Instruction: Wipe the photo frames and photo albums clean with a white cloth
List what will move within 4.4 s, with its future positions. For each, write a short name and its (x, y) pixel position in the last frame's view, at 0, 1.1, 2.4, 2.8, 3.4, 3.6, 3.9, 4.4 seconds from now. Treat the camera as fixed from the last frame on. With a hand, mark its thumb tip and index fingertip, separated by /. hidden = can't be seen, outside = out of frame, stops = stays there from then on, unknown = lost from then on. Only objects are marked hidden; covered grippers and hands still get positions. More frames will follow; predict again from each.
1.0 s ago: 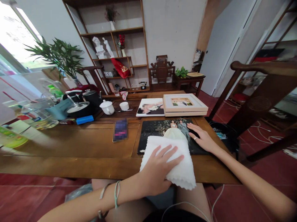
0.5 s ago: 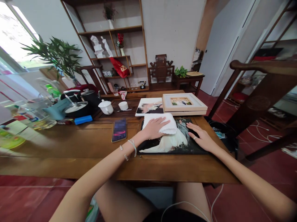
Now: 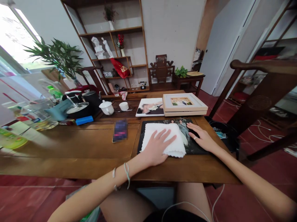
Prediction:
white cloth: (163, 139) (155, 128) (149, 124) (150, 153) (146, 123) (146, 122) (144, 142) (149, 142)
left hand: (166, 154)/(176, 137) (158, 139)/(166, 126) (152, 134)/(159, 122) (146, 168)/(165, 149) (149, 131)/(156, 121) (148, 131)/(155, 120) (142, 154)/(158, 139) (148, 153)/(162, 139)

